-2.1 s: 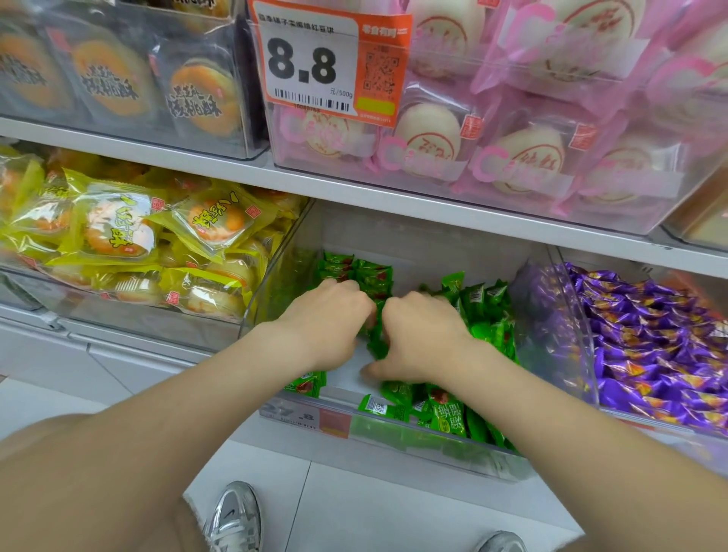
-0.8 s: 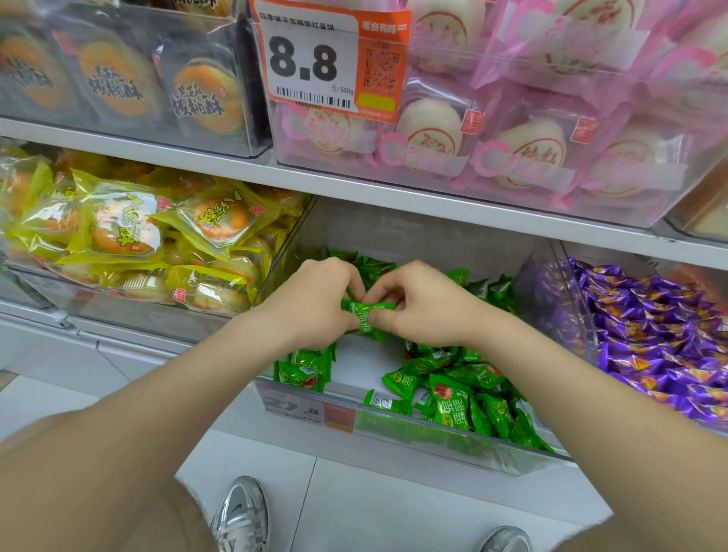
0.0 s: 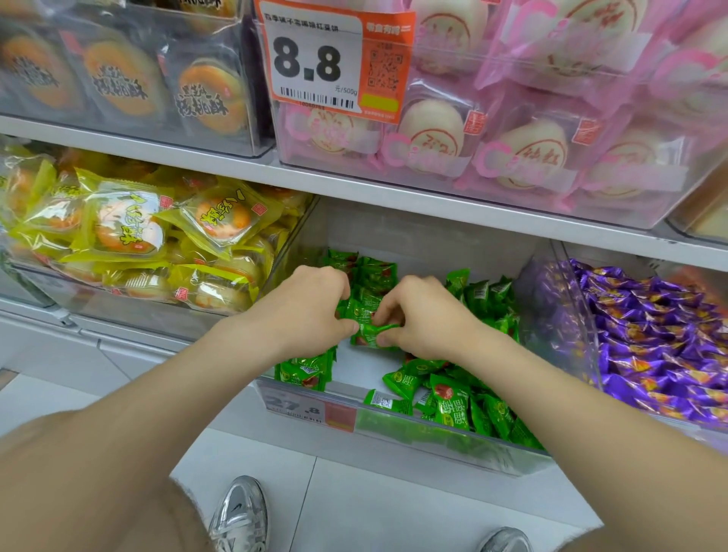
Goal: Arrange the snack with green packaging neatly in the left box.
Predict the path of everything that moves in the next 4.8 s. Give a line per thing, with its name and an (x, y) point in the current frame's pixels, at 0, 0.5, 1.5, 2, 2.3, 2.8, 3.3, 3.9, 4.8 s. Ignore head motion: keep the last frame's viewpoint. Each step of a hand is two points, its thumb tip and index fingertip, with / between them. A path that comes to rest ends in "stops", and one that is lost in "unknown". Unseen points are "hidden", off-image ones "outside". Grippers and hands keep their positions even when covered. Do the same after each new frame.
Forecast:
green wrapped candy: hidden hidden hidden (419, 339) (435, 306) (392, 318) (353, 326) stops
green wrapped candy: (403, 381) (403, 381) (403, 381) (403, 381) (403, 381) (403, 381) (403, 381) (403, 381) (395, 350)
left hand: (361, 324)/(347, 290) (363, 333)/(352, 305) (356, 347)/(356, 315) (414, 356)/(408, 328) (413, 306)/(407, 299) (355, 314)/(358, 307) (351, 361)/(338, 371) (353, 354)/(336, 378) (386, 349)/(386, 347)
right hand: (373, 342)/(376, 324) (362, 330)/(382, 307) (369, 326)/(380, 296) (414, 342)/(437, 341) (430, 300)/(429, 291) (404, 316)/(404, 305) (370, 337)/(368, 325) (394, 322)/(388, 320) (384, 374)/(390, 332)

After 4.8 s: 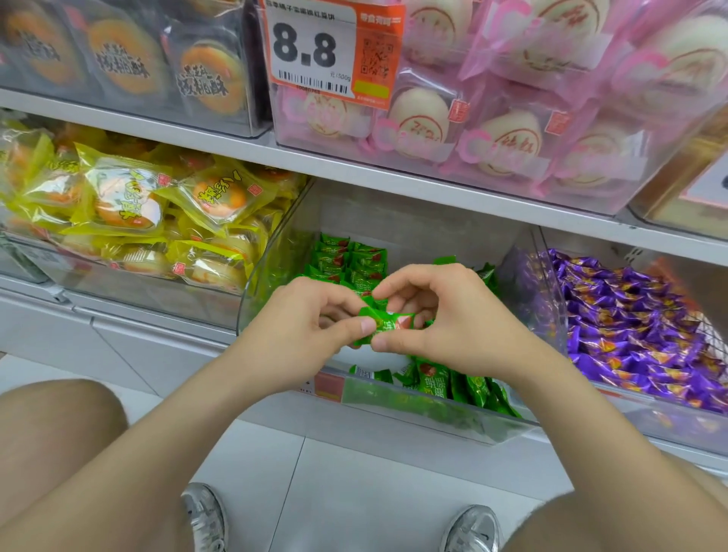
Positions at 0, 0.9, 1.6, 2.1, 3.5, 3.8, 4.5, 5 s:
green wrapped candy: (381, 322) (343, 321) (340, 321) (340, 321) (340, 321) (340, 321) (340, 321) hidden
green wrapped candy: (367, 373) (367, 373) (367, 373) (372, 341) (349, 339) stops
left hand: (373, 323)/(374, 322) (304, 333)/(320, 338) (334, 341)/(323, 363) (343, 340)/(347, 315) (314, 335)/(322, 321) (316, 337)/(328, 329) (327, 334)/(337, 332) (378, 342)/(383, 349)
right hand: (371, 345)/(377, 307) (353, 325)/(351, 315) (368, 345)/(372, 332) (368, 356)/(362, 334) (348, 348)/(347, 325) (345, 345)/(357, 319) (364, 320)/(385, 315) (429, 359)/(421, 349)

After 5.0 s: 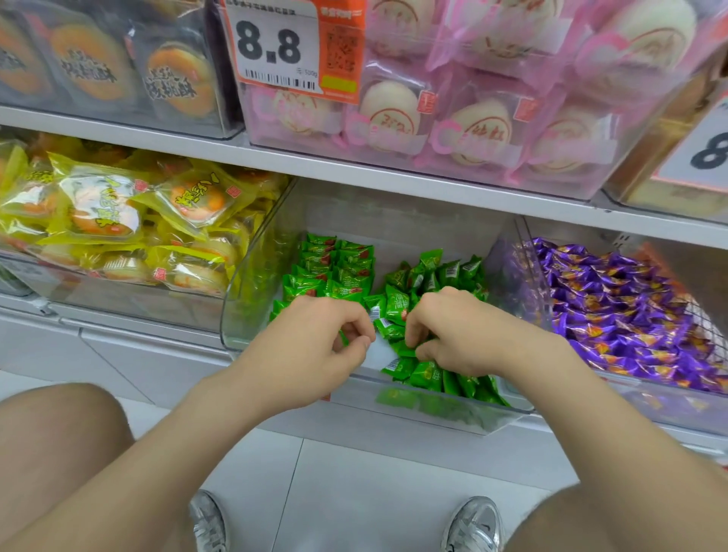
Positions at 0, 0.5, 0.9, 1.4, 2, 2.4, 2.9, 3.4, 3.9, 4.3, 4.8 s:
green wrapped candy: hidden (448, 288) (437, 292) (359, 300) (327, 339) (322, 318) (334, 323) (325, 350) (325, 354) (334, 352) (334, 352)
green wrapped candy: hidden hidden hidden hidden hidden hidden hidden hidden hidden (407, 373) (405, 358)
left hand: (364, 338)/(370, 345) (415, 383)/(405, 341) (391, 318)/(409, 301) (359, 293)/(355, 283) (289, 316)/(285, 296) (297, 321)/(293, 298) (305, 323)/(305, 299) (294, 324)/(307, 322) (296, 325)/(311, 323) (302, 329)/(316, 326) (324, 333)/(334, 333)
right hand: (418, 353)/(410, 344) (472, 274)/(448, 270) (470, 277)/(440, 276) (368, 301)/(365, 286) (342, 344)/(343, 342) (337, 314)/(347, 311) (337, 325)/(342, 316) (332, 358)/(338, 346) (334, 362)/(348, 352) (381, 360)/(382, 345) (392, 385)/(382, 372)

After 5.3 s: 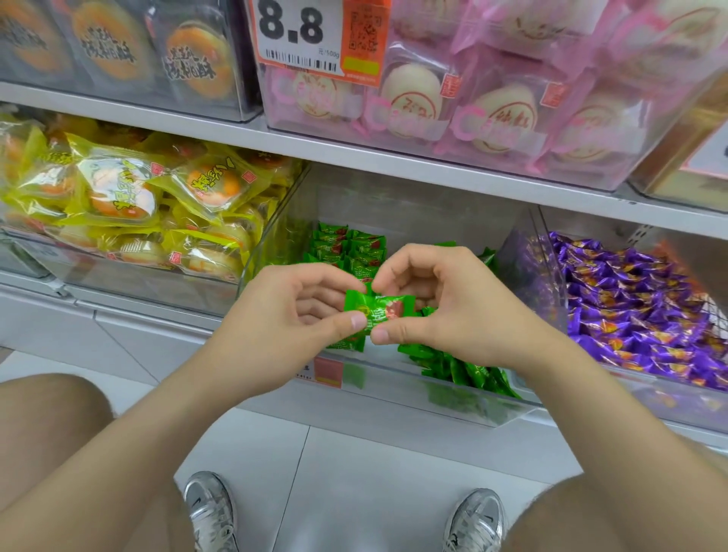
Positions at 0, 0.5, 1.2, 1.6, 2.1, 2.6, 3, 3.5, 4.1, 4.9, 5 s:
green wrapped candy: (380, 308) (351, 340) (341, 345) (340, 346) (342, 345) (343, 346) (343, 354) stops
green wrapped candy: hidden hidden hidden hidden hidden hidden hidden hidden (399, 318) (431, 284) (442, 281)
left hand: (361, 320)/(360, 293) (321, 302)/(340, 291) (315, 319)/(334, 320) (316, 319)/(336, 319) (322, 323)/(340, 324) (325, 321)/(341, 322) (335, 323)/(351, 319) (380, 308)/(381, 276) (389, 297)/(388, 278) (438, 284)/(419, 267) (446, 276)/(429, 249)
right hand: (373, 335)/(379, 293) (358, 342)/(361, 331) (387, 347)/(355, 348) (358, 353)/(349, 345) (363, 351)/(348, 341) (364, 357)/(362, 352) (350, 349)/(365, 357) (391, 301)/(403, 269) (406, 314)/(419, 296) (489, 317)/(494, 305) (471, 303)/(473, 279)

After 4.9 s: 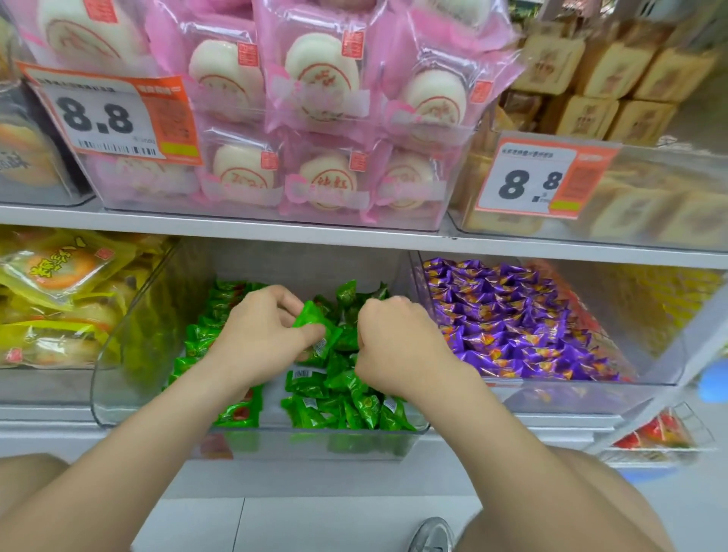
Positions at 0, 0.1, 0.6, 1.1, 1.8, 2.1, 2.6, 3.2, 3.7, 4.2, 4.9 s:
green wrapped candy: (315, 330) (322, 326) (311, 327) (329, 285) (308, 298) (300, 299) (301, 302) hidden hidden hidden hidden
green wrapped candy: hidden hidden hidden hidden hidden hidden hidden (313, 296) (306, 296) (303, 306) (295, 298)
left hand: (324, 329)/(304, 315) (327, 321)/(309, 297) (301, 297)/(313, 323) (276, 332)/(270, 313) (296, 331)/(289, 299) (295, 321)/(300, 292) (294, 322)/(305, 291) (311, 299)/(310, 286) (275, 300)/(272, 287) (272, 309)/(268, 293) (267, 316)/(261, 307)
right hand: (371, 353)/(373, 342) (350, 344)/(351, 320) (323, 317)/(319, 315) (333, 289)/(327, 282) (330, 287)/(321, 279) (307, 298)/(327, 285) (333, 325)/(336, 307) (315, 299)/(312, 291) (313, 291)/(313, 283) (309, 313)/(308, 297) (296, 307)/(311, 282)

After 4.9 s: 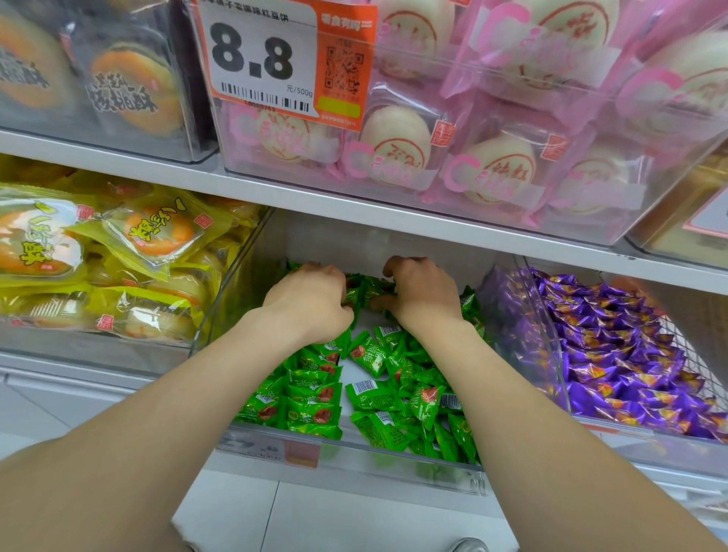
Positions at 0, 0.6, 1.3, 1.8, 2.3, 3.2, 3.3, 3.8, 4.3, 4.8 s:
green wrapped candy: hidden hidden (386, 287) (387, 300) (374, 307) hidden hidden hidden hidden hidden
green wrapped candy: (367, 354) (367, 354) (367, 354) (367, 354) (367, 354) (376, 322) (379, 321) (382, 328) (382, 328) hidden
green wrapped candy: hidden hidden hidden hidden hidden hidden hidden hidden (394, 309) (389, 325)
left hand: (347, 308)/(338, 297) (346, 309)/(343, 300) (382, 290)/(379, 273) (345, 307)/(352, 282) (343, 313)/(344, 307) (344, 325)/(367, 312) (344, 325)/(375, 319) (351, 327)/(373, 321) (391, 323)/(388, 302) (362, 309)/(356, 308)
right hand: (373, 302)/(391, 276) (395, 329)/(385, 322) (390, 269)/(388, 270) (395, 306)/(393, 286) (377, 310)/(386, 294) (382, 324)/(390, 302) (383, 322)/(394, 299) (409, 325)/(403, 310) (430, 298)/(409, 292) (399, 318)/(400, 308)

